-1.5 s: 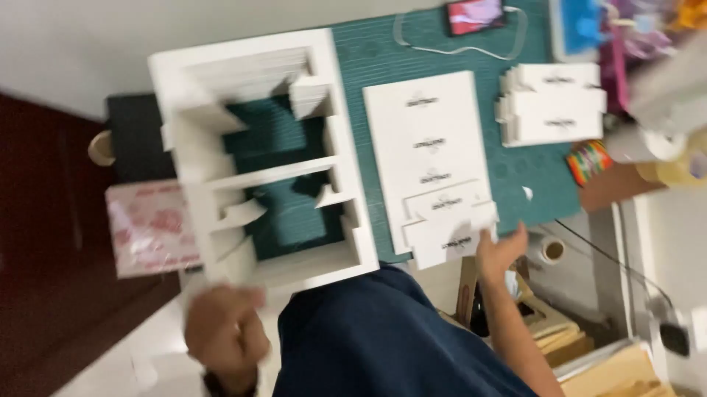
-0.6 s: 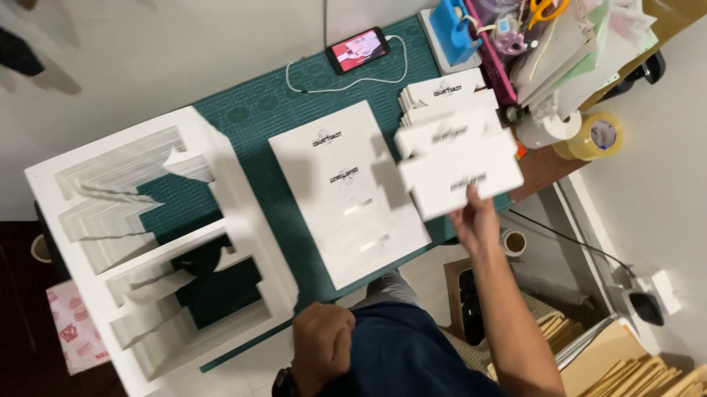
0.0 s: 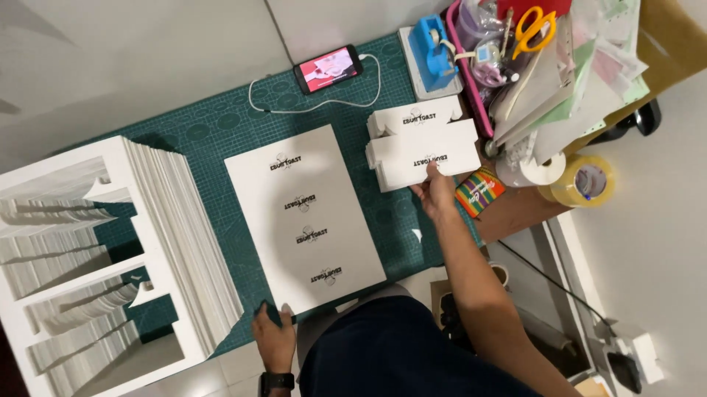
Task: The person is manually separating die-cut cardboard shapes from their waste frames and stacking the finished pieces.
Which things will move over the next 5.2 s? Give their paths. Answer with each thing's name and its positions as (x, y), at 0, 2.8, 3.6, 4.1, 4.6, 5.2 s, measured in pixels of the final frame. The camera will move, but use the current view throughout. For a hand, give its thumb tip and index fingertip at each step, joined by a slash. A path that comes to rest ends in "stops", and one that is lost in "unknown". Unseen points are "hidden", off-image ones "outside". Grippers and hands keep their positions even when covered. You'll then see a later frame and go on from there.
stack of printed die-cut cardboard sheets: hidden (301, 268) (299, 258) (297, 284) (302, 275) (316, 258)
left hand: (283, 305)/(262, 304) (303, 320)/(306, 312) (267, 358)/(240, 358) (249, 373)/(217, 381) (279, 338)/(254, 338) (300, 305)/(301, 305)
right hand: (430, 160)/(427, 158) (398, 166)/(397, 164) (357, 146)/(358, 146) (365, 182)/(363, 171) (378, 165)/(378, 174) (400, 163)/(391, 151)

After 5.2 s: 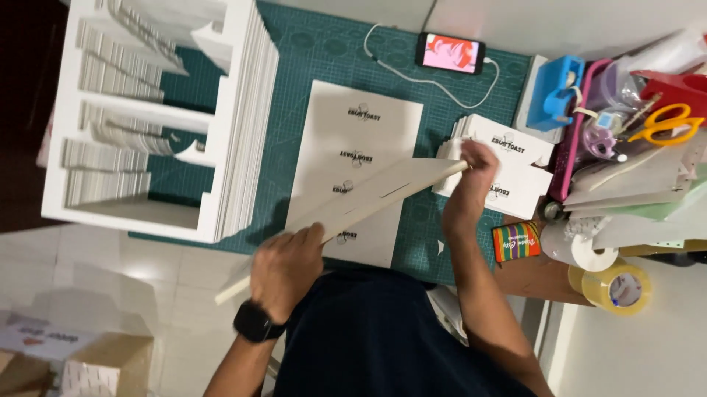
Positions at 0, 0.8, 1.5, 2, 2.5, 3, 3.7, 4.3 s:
stack of printed die-cut cardboard sheets: (353, 210) (359, 191) (356, 192) (352, 193) (350, 192) (353, 190) (354, 189) (339, 187)
left hand: (314, 242)/(315, 243) (318, 210)/(314, 207) (320, 210)/(303, 206) (319, 203)/(303, 196) (317, 203)/(302, 200) (313, 212)/(296, 199) (314, 267)/(302, 269) (303, 253)/(293, 257)
right hand: (484, 167)/(477, 153) (387, 210)/(396, 209) (320, 225)/(330, 236) (315, 214)/(326, 231) (315, 211)/(323, 225) (318, 233)/(329, 240) (319, 230)/(328, 238) (316, 260)/(330, 265)

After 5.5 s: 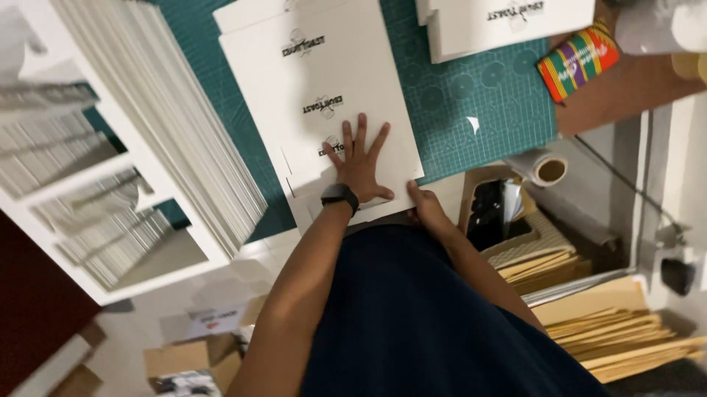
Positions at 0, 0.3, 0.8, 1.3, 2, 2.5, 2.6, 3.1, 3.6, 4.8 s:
stack of printed die-cut cardboard sheets: (326, 121) (324, 117) (322, 118) (319, 124) (321, 129) (318, 126) (317, 129) (317, 136) (314, 130) (318, 124)
left hand: (392, 196)/(386, 124) (395, 192)/(381, 120) (375, 172)/(359, 115) (378, 133)/(299, 107) (377, 134)/(292, 108) (365, 133)/(289, 115) (364, 134)/(288, 115) (362, 133)/(283, 122) (378, 142)/(298, 111) (390, 201)/(360, 136)
right hand: (409, 180)/(403, 204) (401, 185)/(404, 206) (395, 143)/(411, 138) (384, 133)/(394, 122) (387, 132)/(396, 125) (357, 114)/(367, 111) (358, 116)/(367, 114) (359, 142)/(370, 122) (378, 162)/(383, 146) (385, 175)/(396, 183)

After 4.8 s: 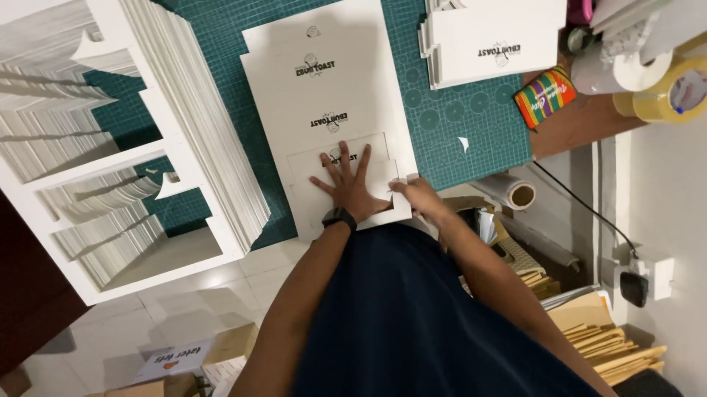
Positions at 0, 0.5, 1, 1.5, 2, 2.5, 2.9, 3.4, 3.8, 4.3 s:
stack of printed die-cut cardboard sheets: (329, 135) (328, 135) (327, 126) (328, 132) (336, 140) (331, 145) (334, 136) (340, 118) stops
left hand: (392, 207)/(367, 146) (386, 194)/(367, 146) (383, 202)/(367, 147) (312, 218)/(283, 207) (325, 210)/(316, 212) (319, 212)/(318, 224) (324, 212)/(321, 225) (315, 186)/(311, 202) (317, 188)/(310, 203) (321, 186)/(316, 204)
right hand: (388, 183)/(395, 193) (382, 190)/(398, 196) (382, 192)/(404, 206) (400, 184)/(411, 178) (311, 203)/(326, 213) (322, 231)/(339, 227) (321, 224)/(337, 217) (320, 201)/(331, 199) (318, 203)/(331, 198) (327, 196)/(330, 203)

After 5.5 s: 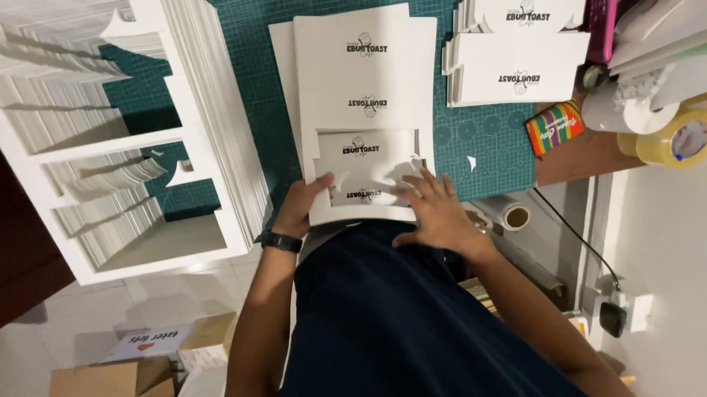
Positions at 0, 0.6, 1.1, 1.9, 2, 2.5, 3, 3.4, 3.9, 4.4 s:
stack of printed die-cut cardboard sheets: (366, 121) (365, 120) (366, 117) (365, 116) (363, 119) (365, 117) (388, 119) (359, 118) (365, 121) (412, 137)
bunch of white die-cut box blanks: (368, 171) (364, 178) (367, 174) (332, 242) (335, 260) (290, 353) (487, 105) (530, 50) (524, 50) (524, 50)
left hand: (334, 173)/(331, 191) (336, 213)/(318, 202) (349, 209)/(320, 207) (323, 282)/(302, 284) (323, 296)/(304, 300) (300, 376)/(287, 377) (387, 192)/(376, 171) (364, 214)/(371, 203) (374, 215)/(372, 207) (458, 200)/(434, 154)
right hand: (392, 235)/(396, 196) (409, 186)/(415, 188) (410, 175)/(418, 182) (406, 193)/(413, 186) (399, 206)/(407, 194) (385, 241)/(372, 196) (482, 158)/(481, 155) (529, 72)/(513, 77) (504, 135)/(494, 144) (463, 167)/(459, 166)

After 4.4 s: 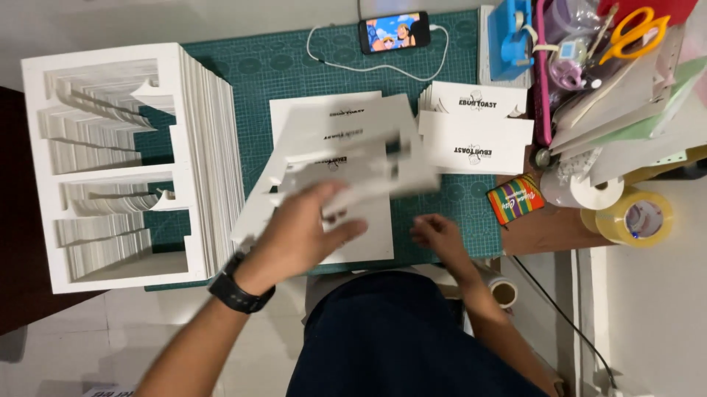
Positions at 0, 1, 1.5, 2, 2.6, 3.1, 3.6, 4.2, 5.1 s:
stack of printed die-cut cardboard sheets: (331, 171) (340, 180) (332, 185) stops
left hand: (362, 223)/(350, 187) (304, 142)/(315, 139) (293, 231)/(284, 233) (301, 255)/(294, 258) (312, 256)/(292, 253) (299, 237)/(287, 245) (301, 236)/(287, 235) (300, 243)/(293, 253) (301, 241)/(293, 247)
right hand: (416, 221)/(416, 221) (391, 214)/(392, 209) (376, 213)/(382, 212) (372, 214)/(384, 212) (311, 263)/(324, 267) (300, 248)/(318, 261) (295, 246)/(315, 261) (308, 262)/(326, 267) (308, 262)/(326, 265)

